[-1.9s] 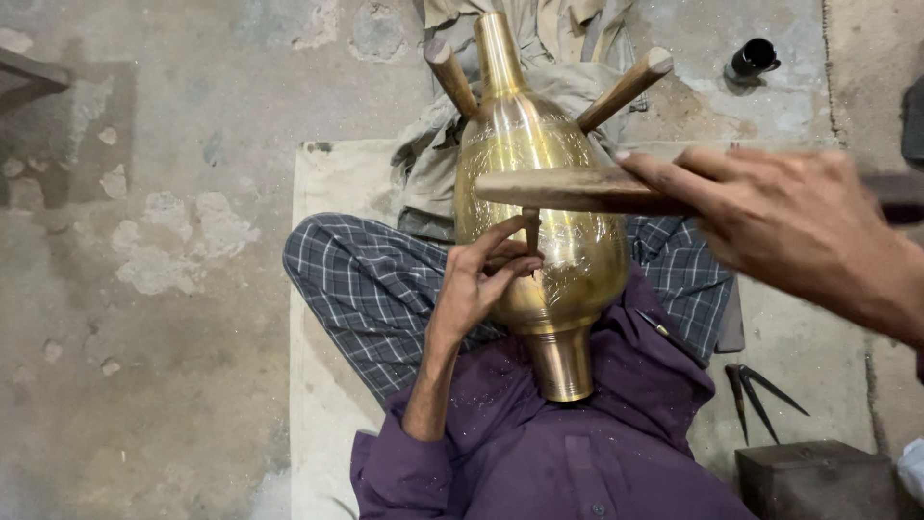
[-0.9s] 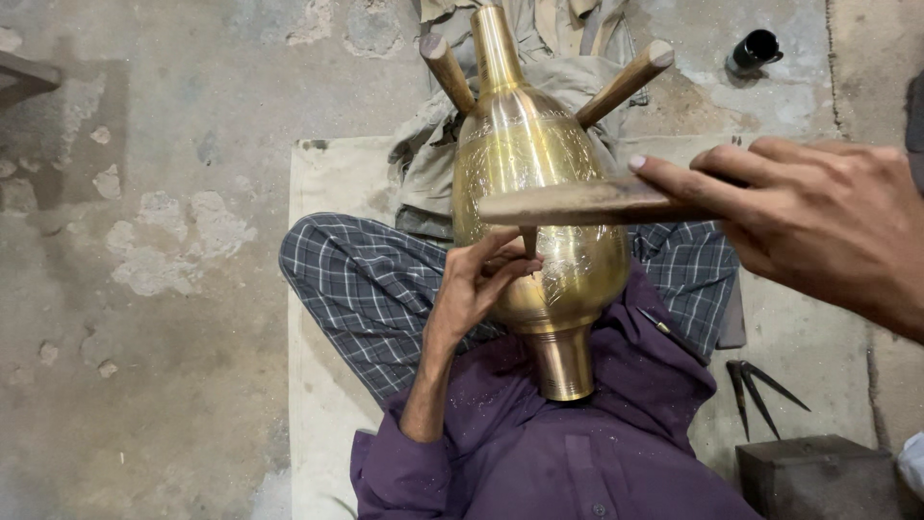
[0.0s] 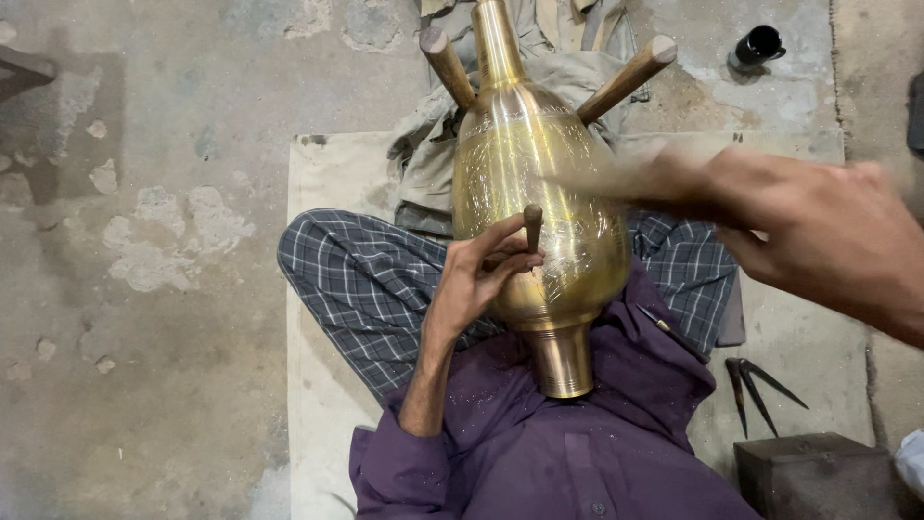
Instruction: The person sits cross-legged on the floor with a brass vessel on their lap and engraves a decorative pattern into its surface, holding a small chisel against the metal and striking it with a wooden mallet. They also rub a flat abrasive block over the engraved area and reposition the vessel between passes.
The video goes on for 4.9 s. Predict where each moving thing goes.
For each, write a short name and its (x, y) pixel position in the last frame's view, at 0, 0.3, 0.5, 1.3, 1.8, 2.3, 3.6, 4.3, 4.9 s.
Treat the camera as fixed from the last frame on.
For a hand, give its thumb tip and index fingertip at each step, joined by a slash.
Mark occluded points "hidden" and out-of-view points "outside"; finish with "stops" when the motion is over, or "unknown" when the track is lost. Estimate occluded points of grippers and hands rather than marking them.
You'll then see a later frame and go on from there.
flat wooden stick mallet: (722, 188) (708, 190) (735, 187) (711, 189) (714, 199) (713, 179) (721, 168) (718, 205) (720, 202)
right hand: (721, 218)/(678, 160) (715, 214)/(678, 154) (715, 208)/(669, 156) (719, 218)/(686, 157) (733, 221)/(692, 165) (725, 222)/(689, 163) (746, 206)/(724, 134) (739, 216)/(703, 157) (739, 223)/(701, 174)

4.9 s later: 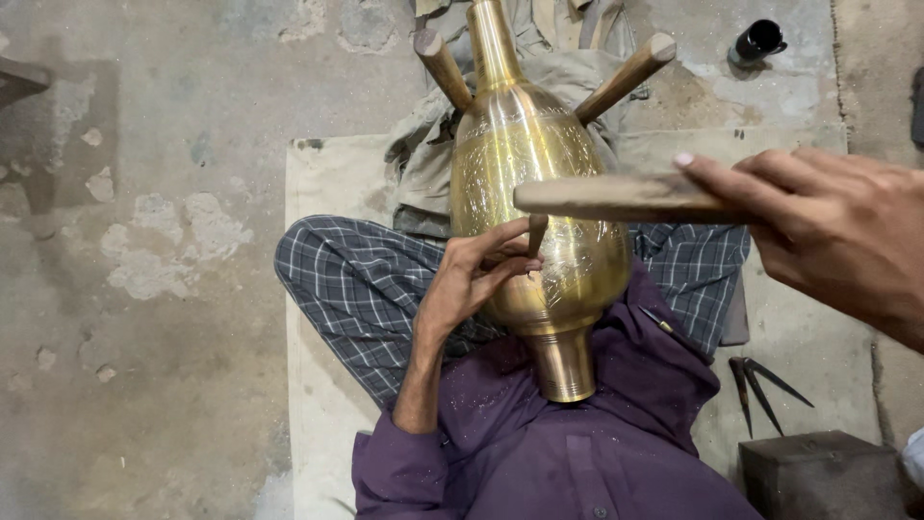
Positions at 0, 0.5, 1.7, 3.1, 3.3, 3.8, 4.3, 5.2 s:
flat wooden stick mallet: (722, 199) (724, 209) (742, 183) (713, 235) (712, 214) (718, 192) (712, 194) (721, 177)
right hand: (741, 220)/(702, 171) (751, 219)/(709, 163) (748, 230)/(721, 163) (739, 263)/(716, 208) (725, 249)/(709, 182) (740, 216)/(702, 152) (743, 222)/(705, 155) (738, 212)/(710, 154)

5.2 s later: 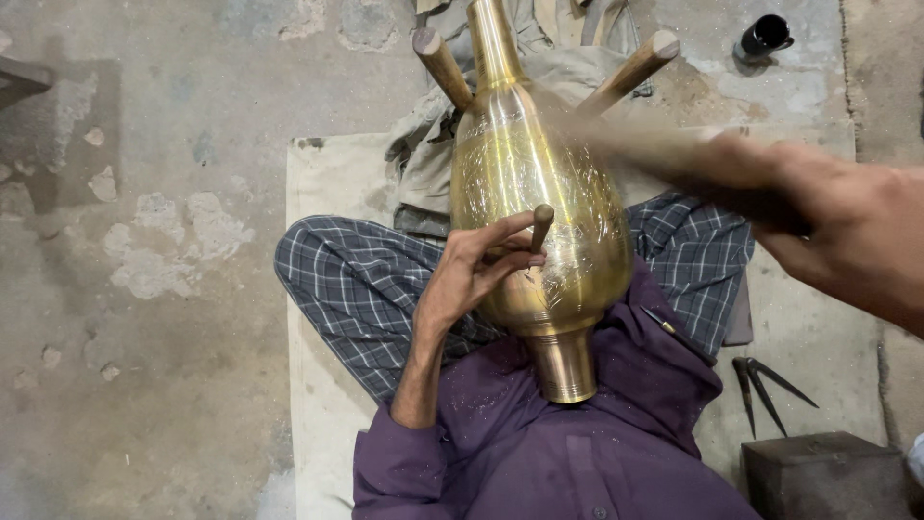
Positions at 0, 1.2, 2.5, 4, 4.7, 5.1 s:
flat wooden stick mallet: (725, 176) (710, 176) (702, 164) (680, 203) (701, 172) (695, 204)
right hand: (742, 212)/(714, 153) (712, 224)/(689, 158) (697, 197)/(692, 136) (708, 223)/(683, 173) (710, 229)/(686, 173) (710, 237)/(693, 166)

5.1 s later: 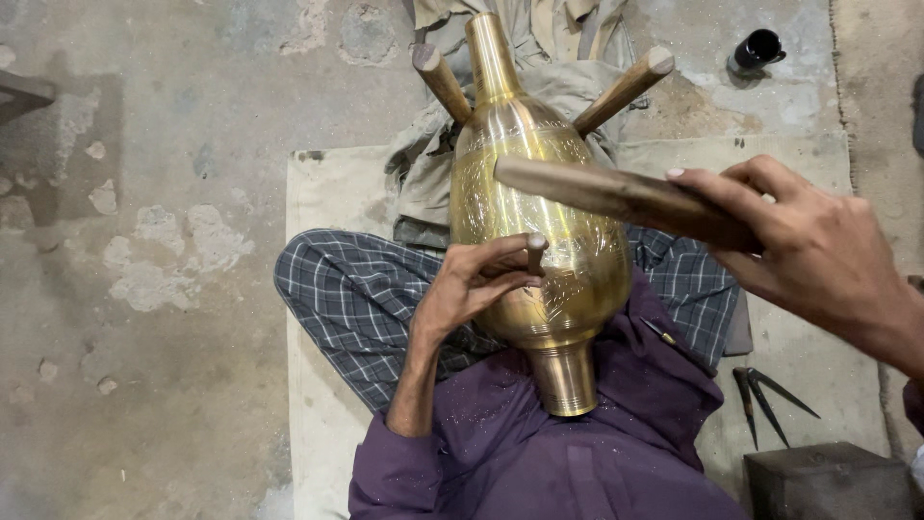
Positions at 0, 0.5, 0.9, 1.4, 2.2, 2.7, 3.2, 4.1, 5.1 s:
small metal chisel: (534, 261) (534, 263) (536, 263) (536, 263) (532, 244) (527, 247) (530, 244) stops
flat wooden stick mallet: (693, 215) (701, 220) (704, 227) (701, 228) (709, 218) (719, 173) (726, 178) (719, 187) (719, 161)
left hand: (528, 281)/(538, 237) (523, 280)/(535, 241) (522, 280)/(535, 240) (523, 279)/(537, 243) (534, 267)/(527, 215) (531, 266)/(521, 217) (531, 264)/(525, 216) stops
right hand: (708, 248)/(690, 178) (710, 249)/(683, 178) (718, 252)/(696, 201) (709, 250)/(684, 196) (724, 253)/(695, 187) (732, 216)/(699, 148) (735, 212)/(689, 165) (741, 199)/(696, 151) (731, 205)/(706, 134)

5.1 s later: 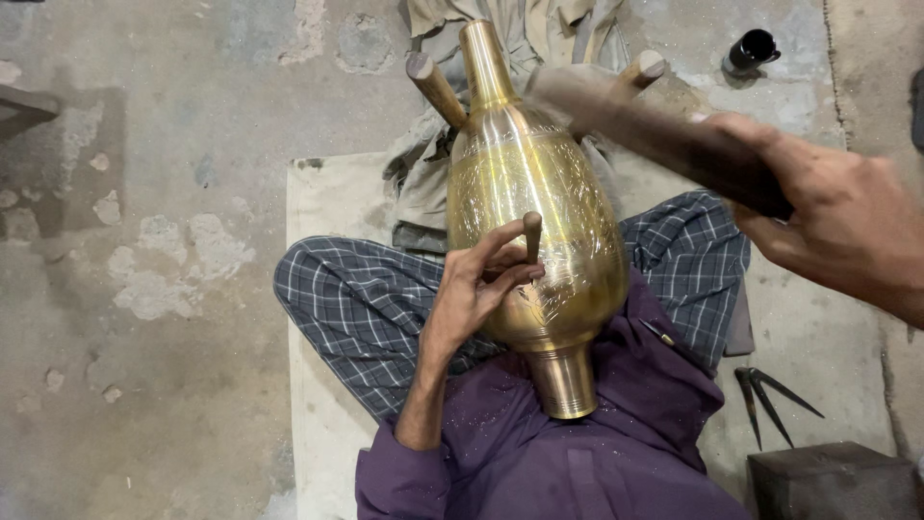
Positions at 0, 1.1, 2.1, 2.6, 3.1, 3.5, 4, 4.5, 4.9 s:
flat wooden stick mallet: (715, 162) (718, 165) (717, 181) (730, 179) (724, 188) (704, 193) (724, 199) (731, 180) (704, 199)
right hand: (728, 205)/(701, 135) (731, 204)/(724, 169) (737, 202)/(708, 151) (736, 196)/(692, 155) (721, 216)/(685, 172) (742, 206)/(701, 164) (732, 211)/(706, 162) (731, 210)/(693, 168) (731, 222)/(701, 162)

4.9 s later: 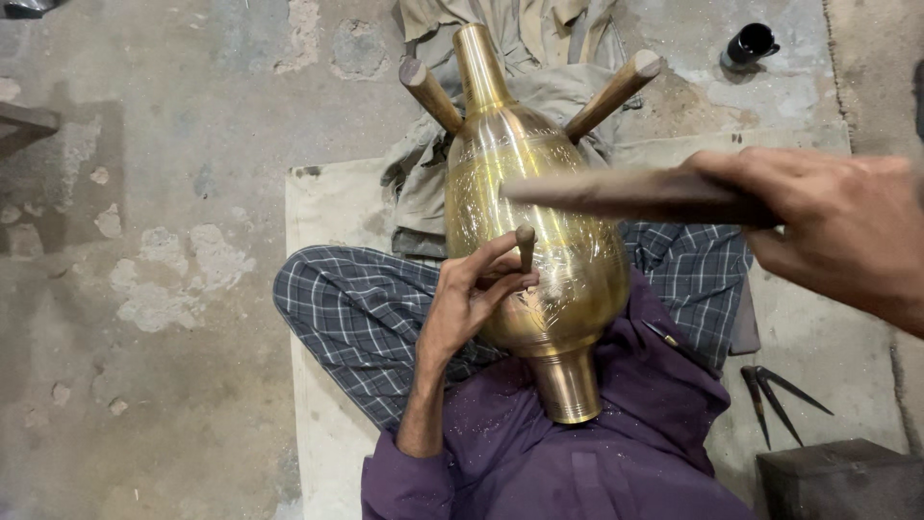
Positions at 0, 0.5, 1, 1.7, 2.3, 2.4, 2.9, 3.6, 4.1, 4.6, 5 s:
small metal chisel: (525, 259) (521, 261) (387, 292) (602, 383) (623, 206) (607, 197) (579, 185) (713, 185) (753, 284) (588, 355) (575, 377)
flat wooden stick mallet: (705, 198) (710, 175) (721, 245) (690, 321) stops
left hand: (520, 280)/(523, 234) (516, 282)/(520, 236) (412, 305)/(389, 276) (595, 399)/(608, 372) (378, 210)/(393, 202) (386, 205)/(405, 197) (392, 188)/(431, 183) (408, 196)/(404, 194) (368, 294)/(366, 279) (541, 330)/(546, 314) (558, 355)/(564, 340)
right hand: (733, 220)/(702, 160) (733, 225)/(707, 165) (699, 294)/(726, 238) (633, 385)/(611, 343) (620, 176)/(591, 191) (600, 169)/(571, 180) (563, 154)/(557, 178) (693, 185)/(668, 180) (735, 283)/(718, 274) (593, 365)/(579, 337) (570, 390)/(562, 361)

